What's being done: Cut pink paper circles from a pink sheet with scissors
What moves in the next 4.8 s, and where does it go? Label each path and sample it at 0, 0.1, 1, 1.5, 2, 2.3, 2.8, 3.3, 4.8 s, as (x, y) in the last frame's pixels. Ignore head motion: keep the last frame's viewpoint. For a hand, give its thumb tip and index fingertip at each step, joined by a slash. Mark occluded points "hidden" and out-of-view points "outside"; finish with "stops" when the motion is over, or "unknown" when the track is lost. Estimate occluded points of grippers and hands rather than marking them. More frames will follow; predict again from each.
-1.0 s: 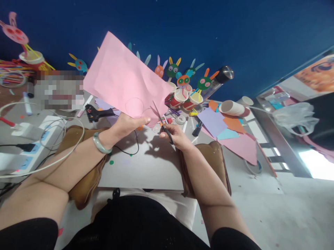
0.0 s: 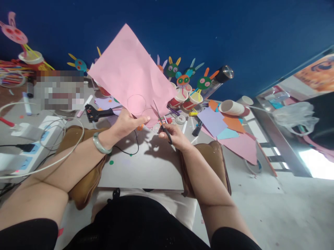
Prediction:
pink paper sheet: (131, 74) (131, 74) (141, 75) (141, 75) (142, 76) (142, 76) (148, 77) (143, 74) (150, 105)

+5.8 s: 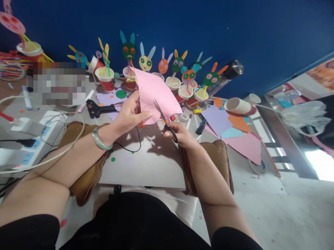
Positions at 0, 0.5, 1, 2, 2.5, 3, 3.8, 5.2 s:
left hand: (153, 114)/(152, 95) (154, 113)/(151, 93) (153, 115)/(153, 94) (150, 113)/(151, 92) (152, 107)/(150, 92) (151, 108)/(151, 90) (152, 109)/(152, 90) (147, 105)/(151, 88)
right hand: (161, 134)/(171, 134) (160, 134)/(171, 134) (161, 134)/(172, 134) (161, 135)/(171, 135) (160, 135)/(170, 135) (159, 137)/(168, 136) (161, 138)/(169, 137) (166, 140)/(173, 140)

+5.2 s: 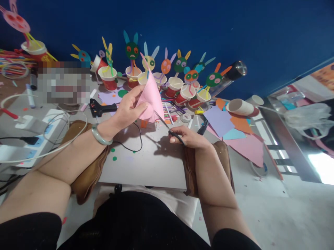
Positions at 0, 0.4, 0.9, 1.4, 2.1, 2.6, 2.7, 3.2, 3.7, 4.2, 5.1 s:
pink paper sheet: (152, 97) (160, 92) (161, 91) (155, 96) (156, 94) (157, 96) (156, 97) (158, 97) (159, 100) (161, 99) (153, 95)
left hand: (150, 105)/(154, 88) (153, 108)/(158, 91) (154, 107)/(157, 92) (154, 108)/(155, 91) (153, 108)/(154, 92) (154, 109)/(157, 93) (154, 111)/(158, 93) (154, 111)/(158, 93) (155, 114)/(160, 97) (154, 115)/(159, 99) (158, 110)/(155, 109)
right hand: (168, 140)/(175, 140) (168, 140)/(173, 141) (168, 139)/(175, 140) (168, 137)/(175, 139) (168, 137)/(176, 139) (168, 139)/(175, 139) (167, 139)/(175, 139) (167, 139)/(176, 139) (167, 140)/(176, 140) (167, 141)/(177, 139) (164, 136)/(170, 136)

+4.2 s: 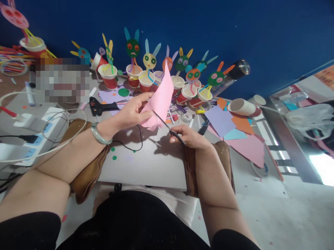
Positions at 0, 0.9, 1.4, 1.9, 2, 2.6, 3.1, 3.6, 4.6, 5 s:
pink paper sheet: (162, 98) (154, 94) (158, 96) (160, 93) (161, 92) (162, 89) (163, 93) (164, 92) (166, 96) (166, 96)
left hand: (155, 114)/(160, 97) (159, 109)/(156, 108) (157, 112)/(157, 107) (157, 114)/(157, 110) (158, 114)/(157, 110) (156, 114)/(155, 111) (156, 115)/(159, 108) (156, 118)/(161, 108) (160, 121)/(162, 114) (160, 120)/(161, 115)
right hand: (167, 141)/(178, 139) (165, 135)/(171, 136) (165, 138)/(171, 137) (166, 138)/(171, 138) (166, 137)/(171, 138) (167, 137)/(172, 137) (166, 139)/(169, 138) (167, 137)/(169, 138) (166, 135)/(168, 137) (166, 134)/(170, 136)

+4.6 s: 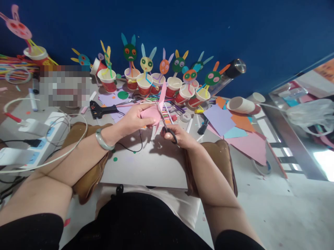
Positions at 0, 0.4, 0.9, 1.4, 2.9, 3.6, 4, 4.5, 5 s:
pink paper sheet: (162, 97) (163, 97) (164, 104) (162, 103) (167, 110) stops
left hand: (157, 121)/(160, 115) (158, 121)/(159, 116) (155, 120)/(157, 115) (154, 121)/(157, 116) (159, 119)/(153, 124) (158, 118)/(153, 124) (159, 118)/(154, 123) (158, 117)/(154, 122) (157, 116)/(152, 121)
right hand: (164, 135)/(167, 137) (164, 134)/(169, 137) (158, 131)/(167, 138) (159, 130)/(167, 138) (158, 138)/(160, 136) (156, 138)/(161, 138) (157, 137)/(161, 138) (157, 137)/(162, 138) (158, 137)/(164, 138)

